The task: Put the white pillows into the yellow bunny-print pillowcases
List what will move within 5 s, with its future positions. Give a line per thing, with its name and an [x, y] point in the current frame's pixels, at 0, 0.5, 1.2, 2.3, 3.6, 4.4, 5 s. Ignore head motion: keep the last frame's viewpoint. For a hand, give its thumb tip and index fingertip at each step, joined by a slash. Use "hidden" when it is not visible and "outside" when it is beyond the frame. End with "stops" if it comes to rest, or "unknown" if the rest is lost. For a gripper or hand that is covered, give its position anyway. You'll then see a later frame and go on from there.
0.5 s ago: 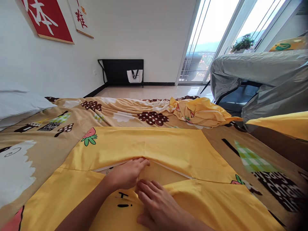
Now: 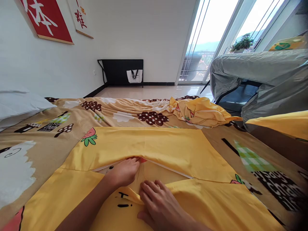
left hand: [134, 170]/[146, 162] [127, 169]/[134, 168] [124, 167]/[128, 165] [138, 161]/[148, 159] [130, 160]/[132, 162] [138, 167]/[144, 164] [138, 160]/[145, 155]
right hand: [137, 215]/[140, 198] [143, 195]/[148, 194] [140, 206]/[149, 207] [145, 202]/[141, 201] [134, 228]/[142, 221] [137, 218]/[142, 215] [135, 230]/[142, 221]

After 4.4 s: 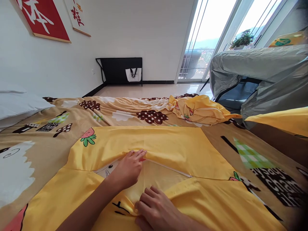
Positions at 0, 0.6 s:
left hand: [137, 166]/[143, 163] [137, 159]/[145, 154]
right hand: [137, 216]/[141, 213] [135, 228]/[141, 219]

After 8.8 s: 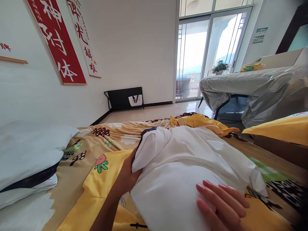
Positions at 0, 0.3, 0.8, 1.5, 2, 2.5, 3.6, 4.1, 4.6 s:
white pillow with navy trim: [188, 173] [187, 172] [199, 168] [207, 175] [210, 180] [210, 175] [192, 168] [187, 181] [186, 171]
left hand: [140, 167]/[141, 146] [137, 159]/[131, 141] [144, 170]/[145, 149] [165, 207]/[178, 188] [156, 197]/[161, 168] [160, 197]/[168, 170] [142, 172]/[152, 166] unknown
right hand: [191, 205]/[185, 199] [168, 220]/[161, 216] [188, 179]/[180, 171] [186, 199]/[183, 156] [190, 192]/[185, 163] [177, 188]/[174, 169] [192, 158]/[188, 157] [221, 152]/[233, 148] [229, 153]/[233, 153]

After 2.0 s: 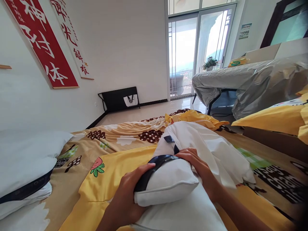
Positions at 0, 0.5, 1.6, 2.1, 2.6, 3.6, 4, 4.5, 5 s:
white pillow with navy trim: [197, 173] [197, 168] [183, 163] [182, 176] [182, 167] [223, 199] [213, 199] [210, 189] [217, 190]
left hand: [149, 195]/[152, 166] [151, 194]/[156, 168] [134, 172]/[143, 165] unknown
right hand: [179, 187]/[175, 159] [168, 184]/[165, 166] [184, 153]/[180, 152] [212, 145]/[223, 140] [220, 145]/[223, 145] [151, 217]/[133, 178] [146, 178]/[141, 167] [158, 171]/[153, 173] [165, 161]/[161, 160]

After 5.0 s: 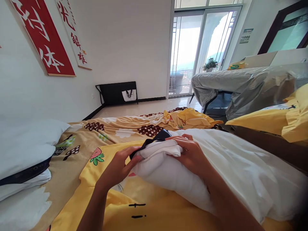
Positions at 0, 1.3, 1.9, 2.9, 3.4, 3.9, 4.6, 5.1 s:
yellow bunny-print pillowcase: [142, 199] [142, 199] [142, 199] [142, 199] [142, 199] [142, 195] [125, 202] [115, 206]
white pillow with navy trim: [214, 173] [213, 171] [211, 170] [211, 175] [253, 148] [232, 153] [197, 176] [191, 177]
left hand: [140, 157]/[143, 149] [142, 158]/[153, 147] [143, 154]/[145, 146] [117, 143]/[121, 141] [103, 156]/[115, 153] [142, 226]/[149, 207] unknown
right hand: [169, 150]/[164, 149] [159, 181]/[155, 188] [157, 186]/[152, 192] [171, 157]/[165, 163] [278, 81]/[262, 100] [243, 68]/[222, 99] [135, 166]/[138, 164] [126, 178]/[128, 175]

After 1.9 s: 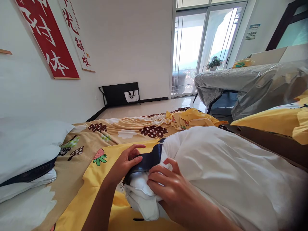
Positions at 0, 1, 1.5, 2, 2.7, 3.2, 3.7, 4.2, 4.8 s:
yellow bunny-print pillowcase: [123, 205] [123, 205] [123, 205] [142, 198] [125, 204] [116, 208] [110, 211] [109, 210] [110, 213]
white pillow with navy trim: [214, 173] [213, 178] [259, 151] [236, 155] [200, 179] [193, 179] [186, 183] [190, 186] [194, 185]
left hand: [144, 156]/[146, 147] [118, 144]/[122, 142] [103, 158]/[114, 155] [143, 229]/[150, 209] unknown
right hand: [158, 189]/[153, 194] [172, 159]/[166, 165] [284, 80]/[268, 100] [246, 67]/[225, 99] [136, 167]/[139, 165] [128, 179]/[130, 176] [126, 192]/[127, 191] [131, 176]/[130, 175] [129, 171]/[126, 170]

